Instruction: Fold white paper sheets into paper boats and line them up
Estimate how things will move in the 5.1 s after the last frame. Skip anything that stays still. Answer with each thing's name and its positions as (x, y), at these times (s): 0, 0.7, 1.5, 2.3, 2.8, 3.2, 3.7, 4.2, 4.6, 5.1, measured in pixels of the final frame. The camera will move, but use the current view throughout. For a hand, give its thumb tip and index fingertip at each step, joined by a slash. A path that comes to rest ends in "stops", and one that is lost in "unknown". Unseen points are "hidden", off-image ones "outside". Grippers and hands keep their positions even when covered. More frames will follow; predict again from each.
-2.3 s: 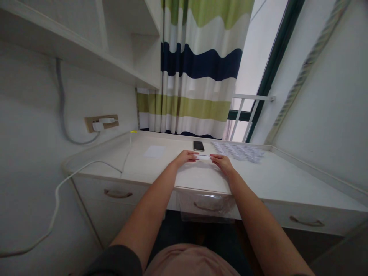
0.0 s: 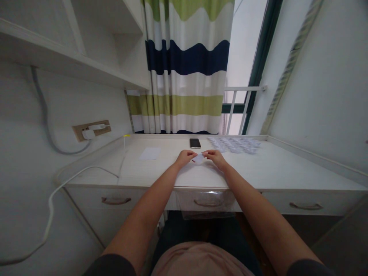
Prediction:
left hand: (198, 155)/(198, 158) (201, 158)/(201, 159) (199, 154)/(200, 157) (197, 152)/(199, 158) (200, 157)/(199, 158) (197, 154)/(198, 153) (204, 159)/(201, 157) (204, 158)/(200, 156) (201, 158)/(198, 155) (198, 158)/(200, 154)
right hand: (203, 154)/(201, 155) (203, 155)/(202, 156) (205, 152)/(206, 156) (209, 148)/(207, 154) (206, 149)/(203, 154) (201, 154)/(206, 155) stops

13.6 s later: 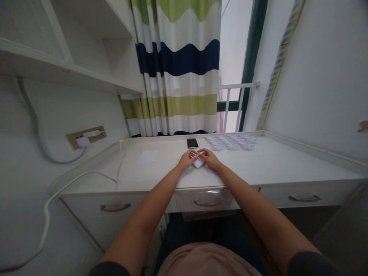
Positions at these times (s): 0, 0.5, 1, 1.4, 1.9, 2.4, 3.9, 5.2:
folded white paper: (198, 161) (198, 160) (197, 157) (198, 153) (198, 152) (197, 151) (198, 154) (199, 155)

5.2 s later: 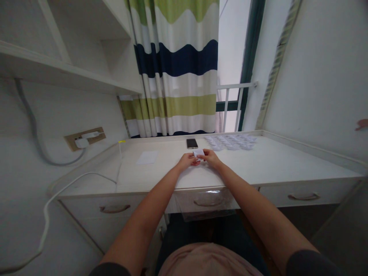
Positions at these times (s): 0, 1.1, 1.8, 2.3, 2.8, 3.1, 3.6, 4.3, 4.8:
left hand: (200, 158)/(199, 158) (197, 153)/(196, 157) (194, 150)/(195, 153) (197, 154)/(194, 151) (195, 156)/(195, 152) (194, 155)/(195, 151) (195, 156)/(195, 152) (194, 155)/(195, 153) (196, 154)/(196, 156)

